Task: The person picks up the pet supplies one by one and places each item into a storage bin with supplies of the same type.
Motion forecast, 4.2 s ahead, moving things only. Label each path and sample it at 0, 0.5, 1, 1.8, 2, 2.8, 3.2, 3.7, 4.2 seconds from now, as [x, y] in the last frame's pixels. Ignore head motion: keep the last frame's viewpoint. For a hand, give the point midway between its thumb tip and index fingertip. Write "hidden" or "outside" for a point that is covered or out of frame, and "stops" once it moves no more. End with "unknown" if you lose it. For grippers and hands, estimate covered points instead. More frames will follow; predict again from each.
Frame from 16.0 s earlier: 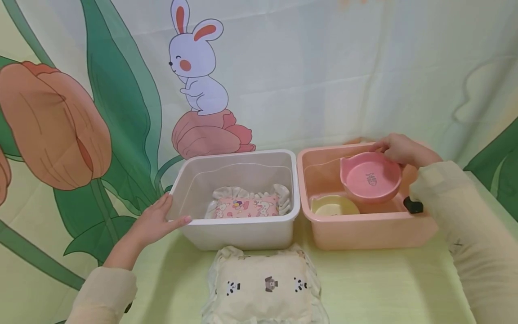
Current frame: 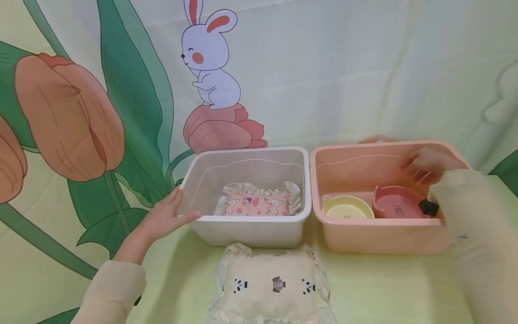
right hand: [378, 165] [380, 164] [379, 162] [379, 158] [377, 157] [376, 156] [374, 157] [371, 160] [367, 166]

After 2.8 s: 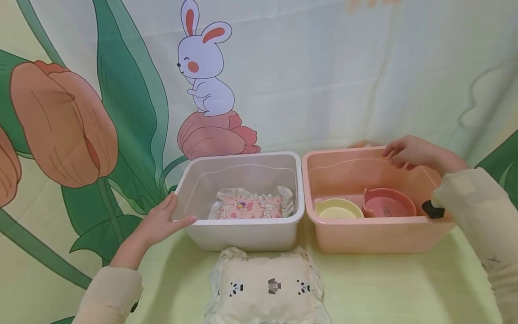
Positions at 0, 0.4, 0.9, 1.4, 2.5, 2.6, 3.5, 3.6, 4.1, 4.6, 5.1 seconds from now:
right hand: [363, 160] [362, 159] [359, 162] [355, 168] [343, 185] [342, 186] [334, 201] [333, 202] [330, 207] [324, 213] [323, 215]

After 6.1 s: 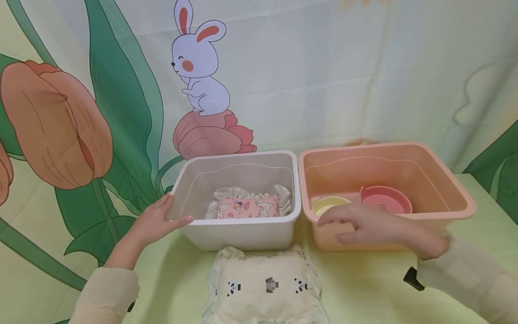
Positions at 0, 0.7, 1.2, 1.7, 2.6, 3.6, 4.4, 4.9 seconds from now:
right hand: [311, 225] [303, 237] [298, 244] [293, 247] [288, 252] [283, 256] unknown

